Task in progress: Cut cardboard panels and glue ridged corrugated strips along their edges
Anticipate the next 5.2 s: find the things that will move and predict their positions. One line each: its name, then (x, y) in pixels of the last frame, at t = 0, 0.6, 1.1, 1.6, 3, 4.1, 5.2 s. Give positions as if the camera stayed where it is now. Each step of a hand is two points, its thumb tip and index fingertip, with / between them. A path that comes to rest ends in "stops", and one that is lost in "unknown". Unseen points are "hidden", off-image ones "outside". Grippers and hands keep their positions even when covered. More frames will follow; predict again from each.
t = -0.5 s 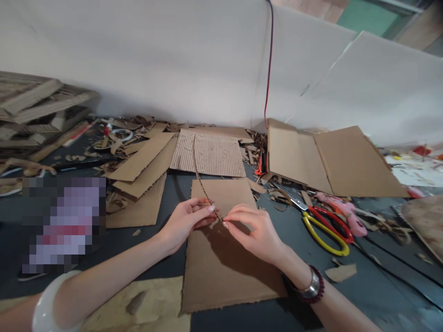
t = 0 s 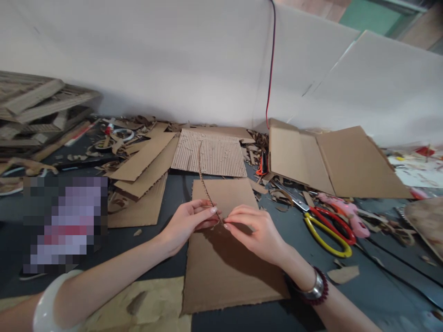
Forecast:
narrow corrugated cardboard strip: (204, 186) (208, 191) (208, 191) (208, 191) (241, 202) (235, 202) (210, 197)
left hand: (220, 209)/(217, 206) (220, 209)/(218, 209) (219, 209)/(219, 210) (220, 210)/(219, 210) (227, 232)/(232, 233) (234, 240)/(236, 254) (221, 215)/(218, 221)
right hand: (228, 225)/(223, 226) (227, 226)/(223, 229) (228, 227)/(221, 227) (228, 229)/(221, 229) (252, 195)/(243, 196) (231, 209)/(227, 194) (230, 226)/(222, 225)

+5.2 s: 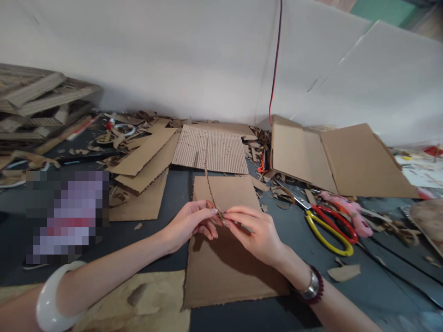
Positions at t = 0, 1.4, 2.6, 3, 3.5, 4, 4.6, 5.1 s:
narrow corrugated cardboard strip: (210, 192) (216, 190) (229, 196) (229, 196) (230, 194) (228, 194) (227, 194) (226, 191)
left hand: (221, 210)/(217, 217) (226, 211)/(217, 224) (217, 227)/(211, 240) (217, 226)/(212, 239) (218, 226)/(213, 238) (219, 228)/(213, 240) (217, 223)/(211, 240) (224, 220)/(222, 236)
right hand: (230, 221)/(221, 221) (231, 224)/(226, 231) (225, 227)/(225, 237) (225, 227)/(222, 226) (228, 226)/(226, 230) (229, 226)/(227, 231) (227, 222)/(225, 218) (233, 218)/(227, 220)

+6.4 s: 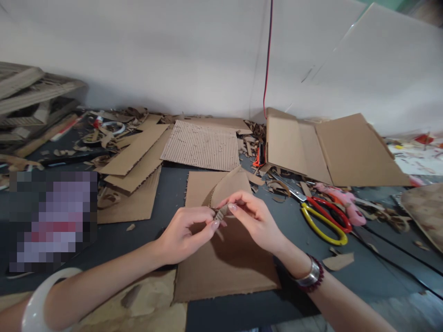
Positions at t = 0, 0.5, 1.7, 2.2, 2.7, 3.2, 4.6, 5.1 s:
narrow corrugated cardboard strip: (218, 190) (214, 189) (219, 193) (219, 195) (217, 195) (218, 196) (214, 197) (219, 199)
left hand: (217, 223)/(213, 242) (216, 230)/(206, 247) (224, 232)/(211, 243) (222, 236)/(213, 249) (224, 226)/(220, 241) (225, 230)/(231, 240) (224, 236)/(227, 241) (221, 221)/(220, 236)
right hand: (231, 204)/(229, 209) (224, 216)/(222, 207) (232, 205)/(227, 210) (226, 216)/(226, 202) (223, 218)/(216, 224) (225, 211)/(219, 217) (226, 209)/(221, 212) (226, 216)/(218, 202)

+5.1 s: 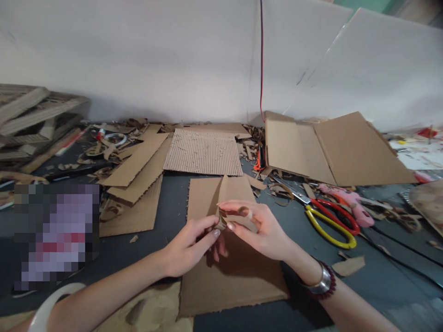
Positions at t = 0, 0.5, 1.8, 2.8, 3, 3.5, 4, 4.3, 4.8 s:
left hand: (224, 229)/(224, 244) (221, 234)/(214, 250) (224, 227)/(223, 241) (223, 228)/(225, 242) (224, 228)/(226, 239) (224, 232)/(226, 244) stops
right hand: (229, 224)/(220, 210) (231, 229)/(220, 225) (226, 228)/(221, 224) (228, 217)/(237, 218) (228, 221)/(223, 219) (228, 218)/(227, 226) (229, 214)/(228, 222) (227, 217)/(228, 220) (231, 216)/(229, 221)

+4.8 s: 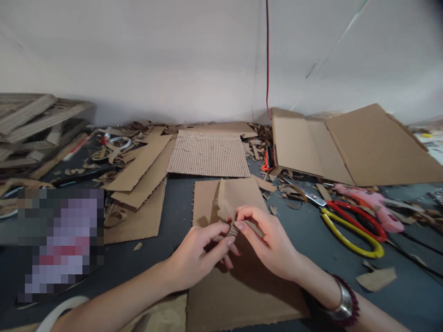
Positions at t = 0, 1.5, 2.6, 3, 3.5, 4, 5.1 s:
narrow corrugated cardboard strip: (227, 216) (227, 222) (227, 224) (230, 223) (235, 229) (242, 237) (236, 241)
left hand: (235, 239)/(236, 252) (236, 246)/(234, 250) (236, 244)/(233, 259) (237, 248)/(224, 262) (237, 255)/(223, 268) (238, 270)/(224, 285) (239, 252)/(243, 268)
right hand: (239, 222)/(238, 228) (236, 225)/(234, 221) (231, 230)/(228, 226) (236, 219)/(238, 229) (242, 213)/(248, 223) (250, 204)/(249, 212) (243, 224)/(231, 228)

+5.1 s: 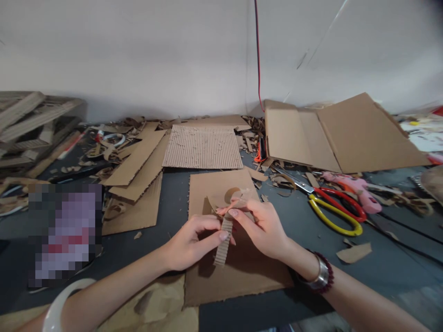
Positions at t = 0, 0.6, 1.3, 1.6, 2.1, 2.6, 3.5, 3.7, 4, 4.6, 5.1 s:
narrow corrugated cardboard strip: (226, 225) (228, 228) (222, 231) (224, 237) (225, 237) (230, 239) (228, 243) (226, 244) (228, 245) (231, 246) (233, 247)
left hand: (228, 234)/(233, 249) (229, 246)/(233, 261) (228, 255)/(229, 269) (228, 227)/(232, 239) (233, 231)/(241, 245) (235, 249)/(242, 262) (230, 238)/(242, 244) (233, 236)/(237, 249) (236, 249)/(238, 259) (238, 264)/(239, 272) (233, 243)/(224, 259)
right hand: (232, 210)/(221, 215) (236, 203)/(233, 210) (228, 218)/(221, 208) (227, 218)/(220, 223) (227, 210)/(229, 224) (233, 198)/(233, 206) (227, 219)/(228, 231) (228, 219)/(224, 229) (231, 207)/(233, 220) (239, 191)/(239, 200) (228, 211)/(224, 214)

